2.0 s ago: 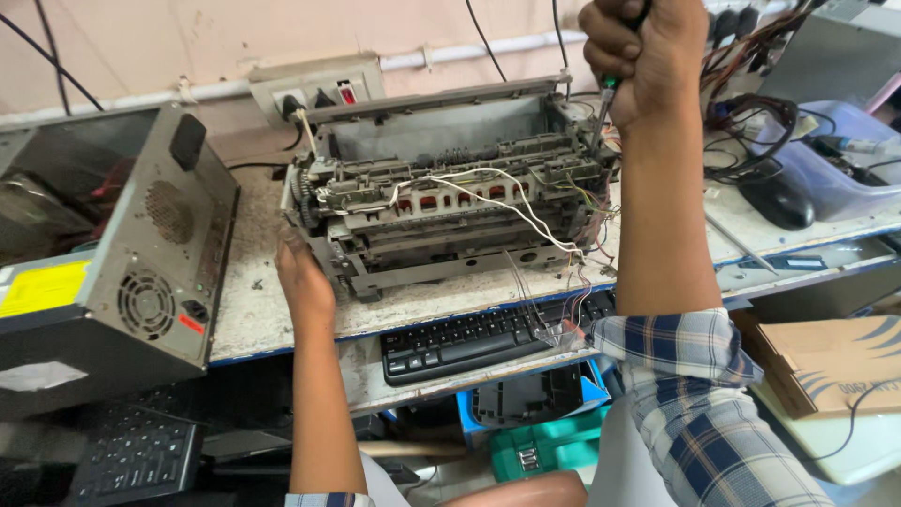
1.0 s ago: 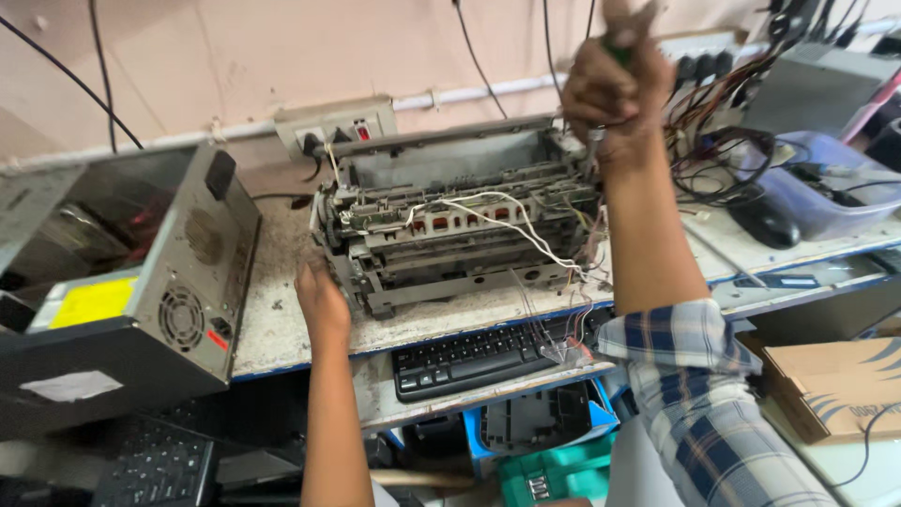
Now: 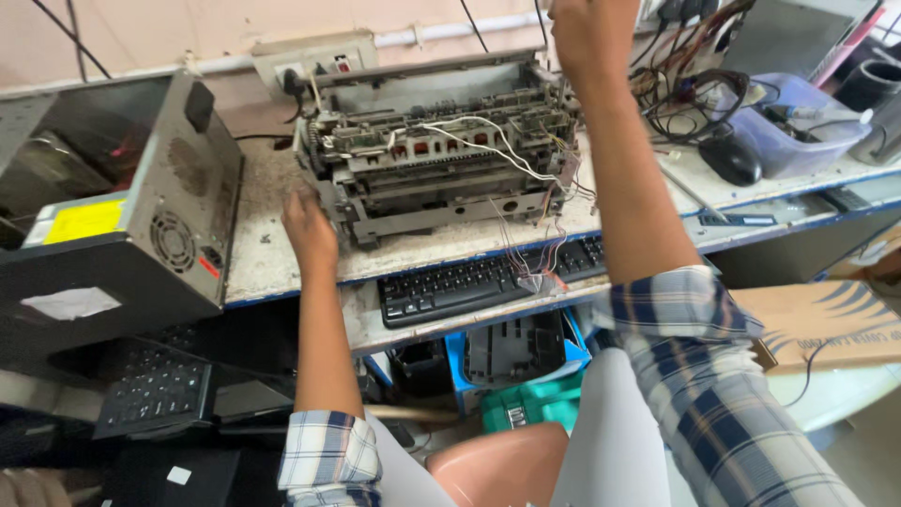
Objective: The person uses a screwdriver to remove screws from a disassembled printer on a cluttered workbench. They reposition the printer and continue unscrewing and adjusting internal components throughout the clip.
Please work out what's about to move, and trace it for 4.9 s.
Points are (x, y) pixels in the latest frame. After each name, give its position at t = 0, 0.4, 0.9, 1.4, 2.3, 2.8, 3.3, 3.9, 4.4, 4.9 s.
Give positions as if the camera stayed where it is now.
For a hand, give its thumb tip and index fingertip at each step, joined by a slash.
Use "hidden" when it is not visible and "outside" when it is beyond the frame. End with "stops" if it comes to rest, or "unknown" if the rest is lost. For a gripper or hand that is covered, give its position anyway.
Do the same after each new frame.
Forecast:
disassembled printer chassis: (439, 152) (448, 160) (445, 151) (448, 151) (439, 155) (444, 153) (442, 158) (439, 133) (448, 145) (453, 125)
green-handled screwdriver: (577, 59) (578, 59) (575, 46) hidden hidden hidden hidden (552, 110) (547, 219) (600, 144)
left hand: (305, 191)/(317, 195) (304, 195)/(316, 200) (306, 185)/(317, 189) (301, 190)/(309, 186) (268, 115)/(293, 100) (288, 121)/(325, 110) (297, 103)/(319, 95) (298, 156)/(327, 153) (347, 170)/(358, 160) (439, 175)/(431, 164)

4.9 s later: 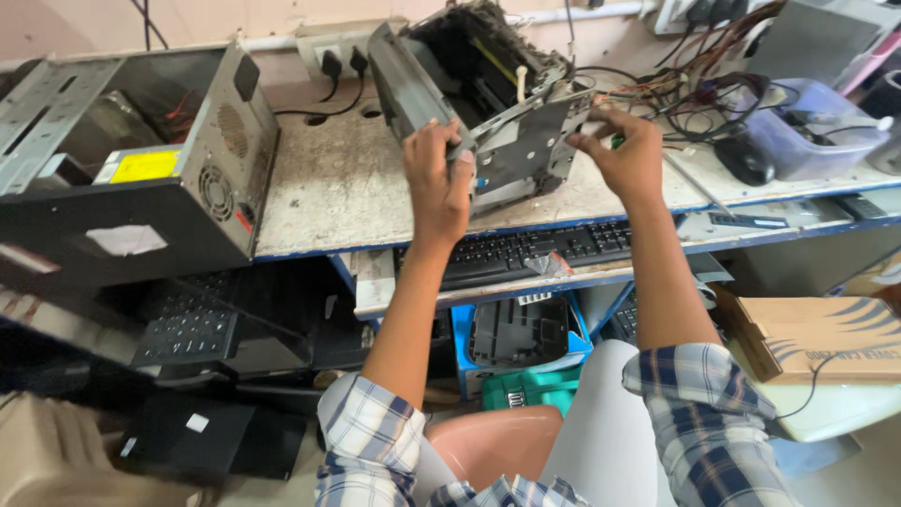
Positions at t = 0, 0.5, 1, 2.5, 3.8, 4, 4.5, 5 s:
disassembled printer chassis: (481, 113) (484, 133) stops
green-handled screwdriver: (617, 139) (644, 133) (622, 131) (594, 196) (600, 169) (596, 169) (602, 175) (604, 169)
left hand: (466, 154)/(459, 145) (531, 141)/(538, 112) (543, 144)/(553, 118) (545, 138)/(545, 105) (543, 141)/(548, 108) stops
right hand: (572, 142)/(588, 121) (822, 102)/(730, 127) (732, 113)/(672, 125) (597, 217)/(624, 210) (592, 167)/(616, 177) (586, 174)/(612, 188) (590, 181)/(620, 159) (594, 178)/(611, 154)

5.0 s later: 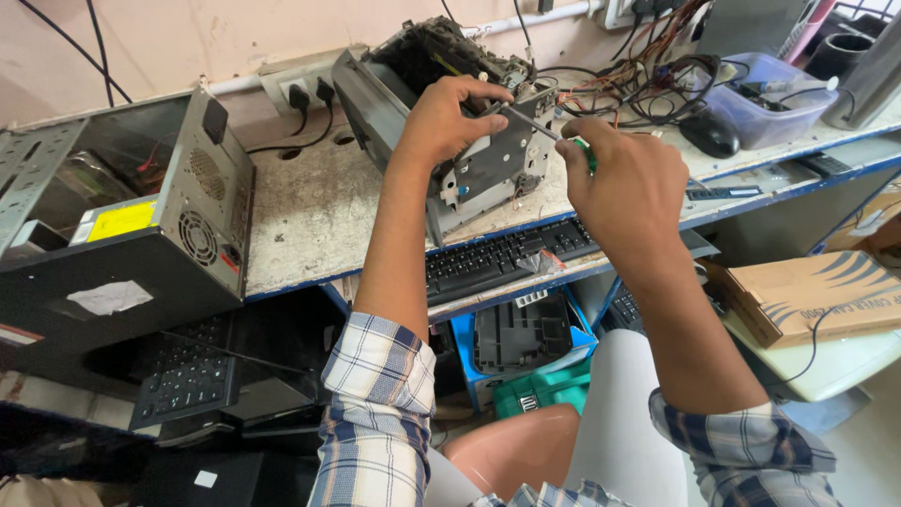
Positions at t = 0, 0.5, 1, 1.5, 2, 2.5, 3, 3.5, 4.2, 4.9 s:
green-handled screwdriver: (572, 142) (570, 151) (569, 155) (569, 154) (580, 159) (567, 164) (574, 157) (568, 159) (575, 159) (644, 133)
left hand: (507, 132)/(508, 97) (508, 131)/(508, 98) (507, 127)/(508, 96) (501, 114)/(511, 91) (499, 116)/(512, 94) (499, 115)/(512, 94) (500, 114)/(511, 95) (497, 113)/(508, 99) (499, 111)/(507, 96) (511, 107)/(512, 104)
right hand: (564, 152)/(576, 126) (561, 163)/(584, 114) (555, 162)/(593, 111) (558, 160)/(593, 98) (562, 157)/(578, 133) (549, 162)/(587, 120) (567, 162)/(578, 133) (555, 167)/(591, 122) (563, 155)/(586, 130) (617, 139)/(623, 150)

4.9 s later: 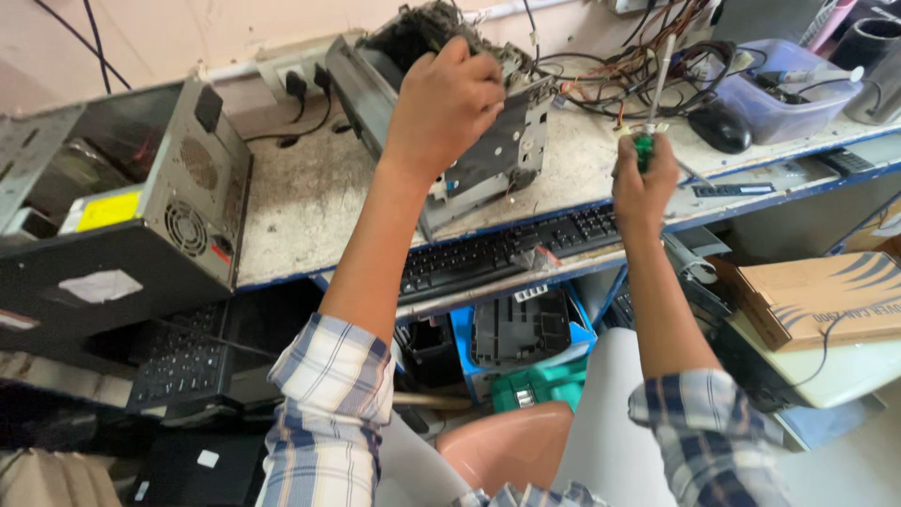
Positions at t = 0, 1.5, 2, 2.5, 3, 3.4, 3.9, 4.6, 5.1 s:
green-handled screwdriver: (648, 134) (615, 185) (614, 191) (615, 177) (607, 179) (604, 177) (606, 175) (603, 168) (574, 159)
left hand: (499, 107)/(500, 103) (555, 115)/(504, 28) (544, 101)/(497, 32) (546, 101)/(505, 44) (545, 104)/(509, 47) (538, 104)/(498, 50) (541, 103)/(503, 50) (542, 103)/(502, 51) (531, 103)/(491, 47)
right hand: (619, 140)/(626, 151) (607, 190)/(619, 178) (608, 197)/(624, 183) (607, 184)/(622, 170) (599, 183)/(614, 171) (597, 183)/(612, 170) (600, 181)/(613, 167) (598, 170)/(606, 174) (574, 171)/(589, 169)

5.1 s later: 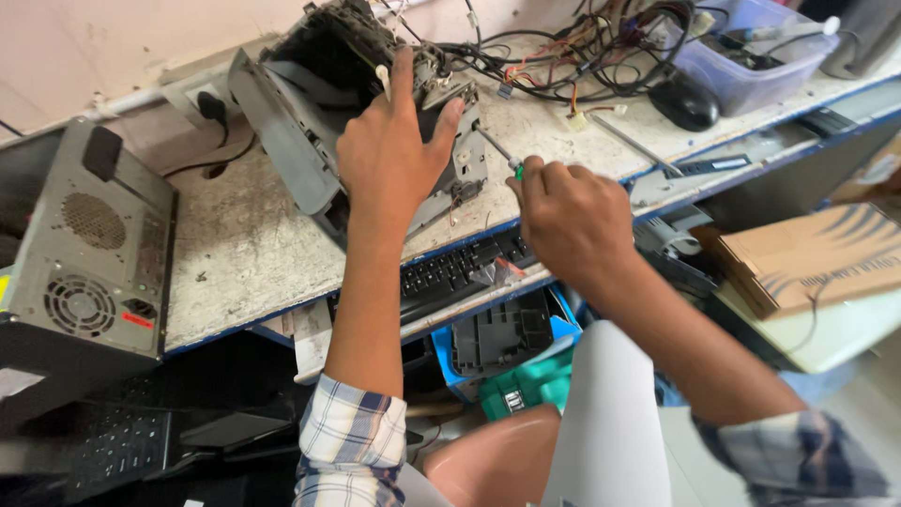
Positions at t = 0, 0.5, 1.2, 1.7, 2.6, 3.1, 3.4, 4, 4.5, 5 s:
disassembled printer chassis: (363, 120) (357, 137) (374, 135) stops
green-handled screwdriver: (515, 168) (521, 167) (531, 184) (527, 180) (533, 179) (540, 176) (537, 176) (547, 188) (567, 203) (577, 212)
left hand: (459, 107)/(402, 49) (450, 135)/(426, 104) (508, 152)/(521, 149) (506, 136)/(520, 138) (510, 144)/(525, 136) (515, 141)/(523, 145) (511, 145)/(520, 139) (509, 149)/(524, 137) (507, 171)/(528, 150) (510, 188)/(523, 174)
right hand: (517, 182)/(534, 176) (521, 178)/(538, 180) (523, 194)/(547, 185) (519, 193)/(537, 168) (527, 184)/(553, 151) (532, 190)/(556, 148) (528, 190)/(548, 160) (532, 183)/(548, 167) (560, 205)/(572, 192) (580, 218)/(590, 212)

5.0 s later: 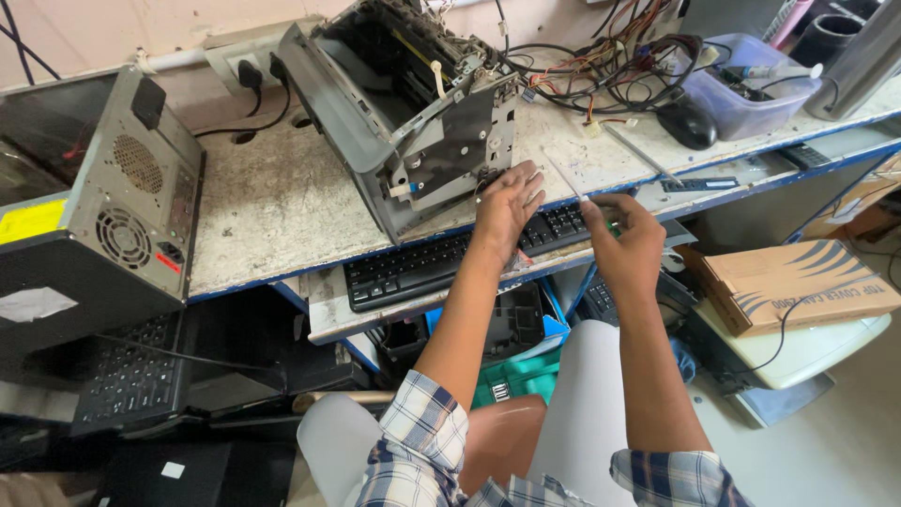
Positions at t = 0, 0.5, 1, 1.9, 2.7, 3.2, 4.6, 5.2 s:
green-handled screwdriver: (584, 201) (577, 246) (499, 210) (465, 196) (466, 182) (484, 174) (492, 172) (481, 176)
left hand: (520, 178)/(533, 167) (499, 235)/(504, 229) (427, 160)/(398, 127) (426, 154)/(400, 139) (432, 147)/(402, 137) (436, 153)/(412, 125) (452, 161)/(465, 149) (453, 168)/(467, 155)
right hand: (587, 207)/(596, 203) (570, 254)/(581, 240) (494, 222)/(504, 195) (460, 207)/(470, 186) (457, 191)/(472, 180) (483, 187)/(488, 164) (475, 183)/(505, 195) (471, 190)/(484, 170)

